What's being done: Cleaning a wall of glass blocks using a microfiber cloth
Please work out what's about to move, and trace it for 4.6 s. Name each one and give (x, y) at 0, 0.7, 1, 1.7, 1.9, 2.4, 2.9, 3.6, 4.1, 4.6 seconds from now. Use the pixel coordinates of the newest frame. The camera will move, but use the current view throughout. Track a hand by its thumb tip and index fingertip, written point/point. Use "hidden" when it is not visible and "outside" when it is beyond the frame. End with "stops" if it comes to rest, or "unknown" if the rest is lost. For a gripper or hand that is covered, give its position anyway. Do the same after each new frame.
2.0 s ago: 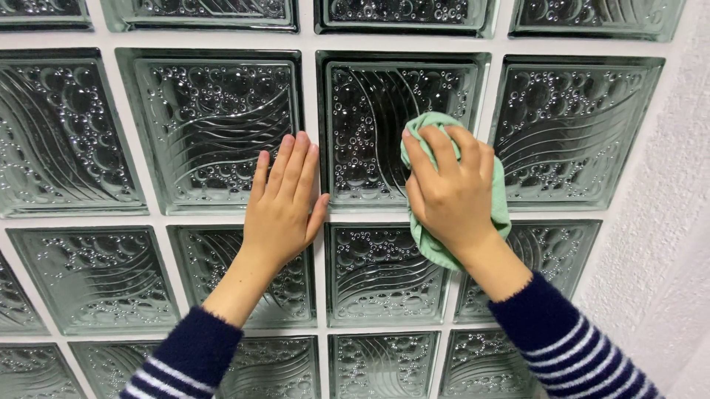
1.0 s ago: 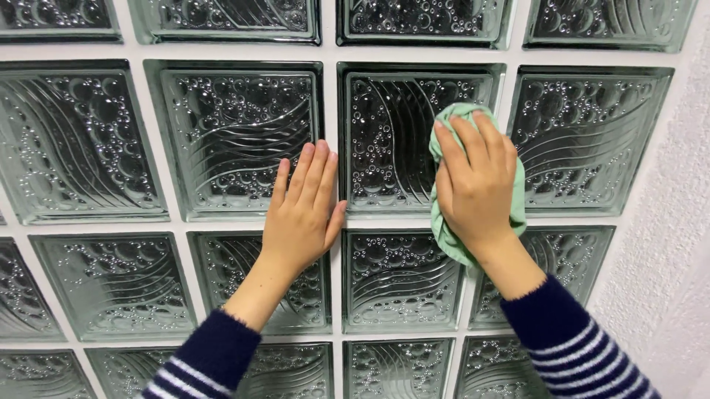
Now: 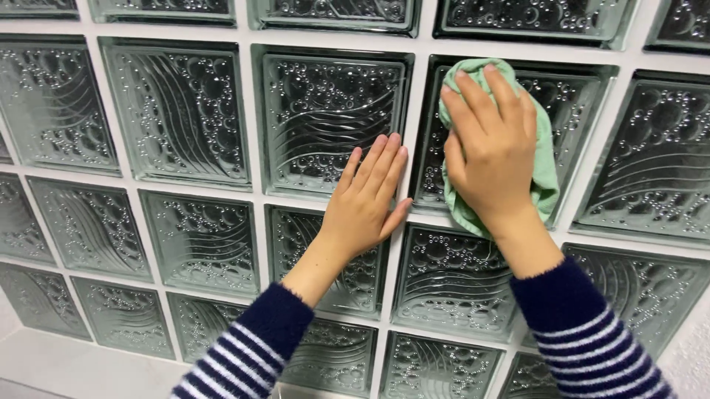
light green microfiber cloth: (498, 146) (463, 165) (407, 214) (415, 162) (406, 208) (411, 166) (401, 215) (371, 223) (363, 155) (406, 236)
left hand: (411, 198)/(405, 150) (324, 205)/(307, 160) (334, 207)/(318, 163) (352, 217)/(340, 176) (350, 219)/(339, 177) (309, 226)/(305, 189) (275, 215)/(275, 181) (279, 219)/(280, 188) (274, 225)/(277, 194) (282, 238)/(285, 209)
right hand: (456, 126)/(446, 92) (424, 149)/(414, 111) (365, 212)/(343, 185) (380, 150)/(370, 113) (370, 204)/(357, 172) (377, 151)/(370, 113) (367, 211)/(350, 184) (337, 225)/(317, 203) (332, 150)/(311, 116) (378, 230)/(360, 202)

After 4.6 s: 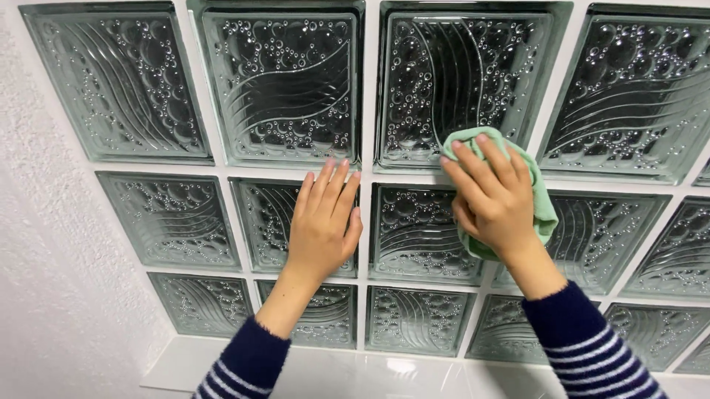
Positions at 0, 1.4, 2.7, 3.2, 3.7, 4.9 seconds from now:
light green microfiber cloth: (500, 192) (428, 310) (349, 273) (381, 269) (366, 289) (371, 239)
left hand: (358, 206)/(360, 175) (360, 311)/(355, 280) (294, 327)/(279, 296) (294, 324)/(277, 295) (301, 324)/(282, 296) (412, 260)/(378, 231)
right hand: (462, 188)/(443, 160) (399, 306)/(386, 291) (315, 264)/(300, 246) (350, 258)/(333, 245) (332, 286)/(316, 276) (441, 255)/(410, 226)

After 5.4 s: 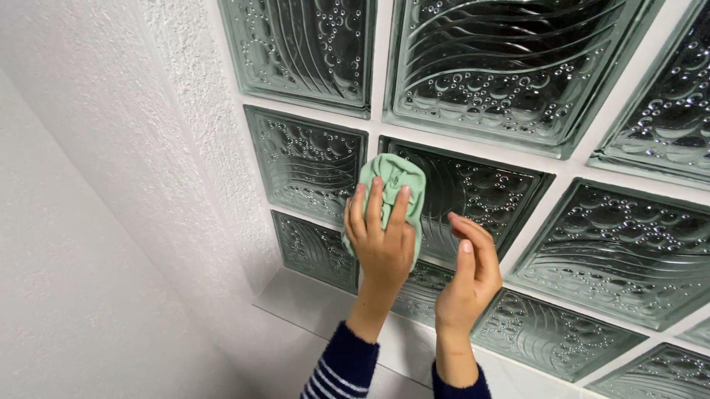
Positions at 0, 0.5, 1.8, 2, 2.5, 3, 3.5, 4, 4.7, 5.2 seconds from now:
light green microfiber cloth: (385, 208) (335, 202) (260, 193) (257, 169) (283, 201) (301, 195) (301, 187) (320, 214) (376, 245) (410, 227)
left hand: (396, 216)/(406, 189) (334, 207)/(337, 180) (261, 176)/(251, 155) (271, 156)/(257, 134) (295, 192)/(291, 180) (329, 189)/(330, 181) (323, 175)/(318, 167) (340, 210)/(340, 202) (408, 249)/(413, 239) (446, 229)/(455, 219)
right hand: (468, 242)/(454, 224) (416, 241)/(409, 224) (345, 239)/(340, 224) (349, 239)/(344, 226) (357, 239)/(352, 225) (379, 248)/(374, 234) (391, 255)/(386, 240) (413, 264)/(407, 250) (461, 283)/(454, 270) (487, 298)/(479, 283)

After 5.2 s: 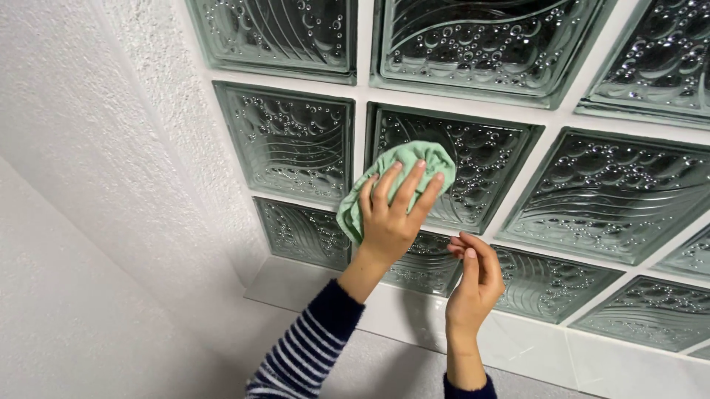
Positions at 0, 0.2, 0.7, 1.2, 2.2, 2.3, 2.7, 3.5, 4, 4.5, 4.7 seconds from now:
light green microfiber cloth: (396, 190) (387, 217) (375, 170) (365, 212) (377, 181) (385, 182) (390, 209) (389, 211) (407, 184) (395, 202) (429, 193)
left hand: (431, 188)/(439, 176) (422, 215)/(430, 206) (400, 161)/(410, 149) (389, 213)/(401, 206) (403, 177)/(415, 164) (419, 179)/(429, 168) (420, 211)/(432, 203) (420, 215)/(431, 209) (438, 185)/(451, 172) (423, 202)/(435, 192) (472, 193)/(483, 182)
right hand: (473, 250)/(464, 237) (470, 247)/(461, 235) (488, 251)/(479, 238) (475, 245)/(464, 233) (478, 248)/(468, 235) (478, 249)/(468, 235) (483, 252)/(472, 239) (489, 258)/(479, 246) (492, 259)/(482, 248) (497, 265)/(486, 252) (504, 265)/(495, 252)

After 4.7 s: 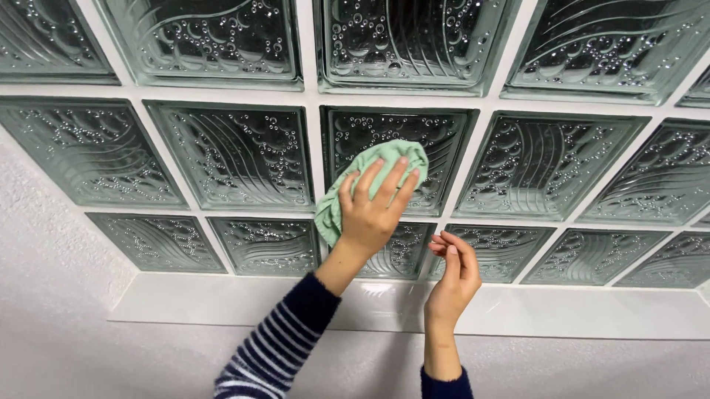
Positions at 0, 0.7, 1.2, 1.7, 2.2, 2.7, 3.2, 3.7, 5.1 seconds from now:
light green microfiber cloth: (371, 191) (349, 197) (390, 202) (382, 198) (409, 231) (424, 188) (392, 202) (405, 222) (422, 204)
left hand: (410, 184)/(418, 172) (382, 194)/(393, 181) (432, 200)/(444, 191) (414, 192)/(424, 183) (442, 233)/(450, 219) (442, 187)/(460, 161) (406, 202)/(417, 178) (446, 222)/(452, 211) (464, 193)/(469, 185)
right hand: (452, 246)/(442, 235) (434, 247)/(426, 236) (452, 241)/(443, 229) (461, 234)/(452, 222) (491, 234)/(479, 223) (511, 241)/(498, 231) (512, 245)/(498, 234) (492, 252)/(478, 241) (499, 261)/(486, 248)

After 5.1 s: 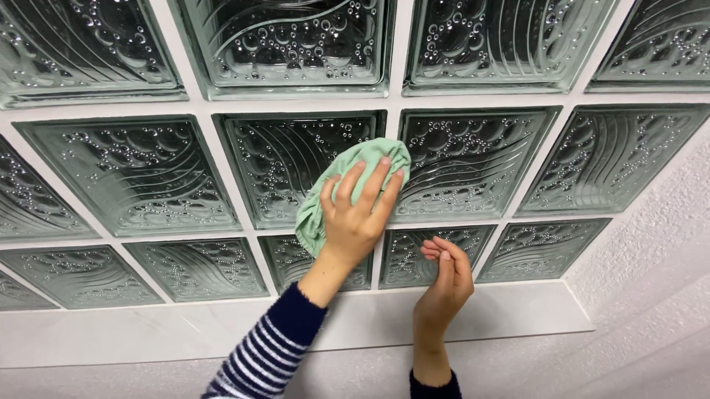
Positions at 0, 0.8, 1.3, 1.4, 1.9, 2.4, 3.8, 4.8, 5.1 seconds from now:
light green microfiber cloth: (352, 193) (436, 248) (453, 202) (442, 198) (485, 188) (453, 221) (445, 208) (489, 244) (515, 208)
left hand: (397, 181)/(401, 173) (416, 227)/(444, 200) (369, 229)/(382, 216) (362, 229)/(377, 217) (362, 237)/(377, 225) (352, 239)/(365, 225) (367, 235)/(381, 230) (374, 241)/(388, 237) (376, 246)/(391, 242)
right hand: (446, 254)/(434, 240) (426, 244)/(447, 216) (424, 190)/(437, 162) (408, 188)/(413, 161) (461, 174)/(458, 151) (428, 216)/(410, 200) (415, 205)/(395, 188) (472, 230)/(460, 214) (497, 191)/(499, 166)

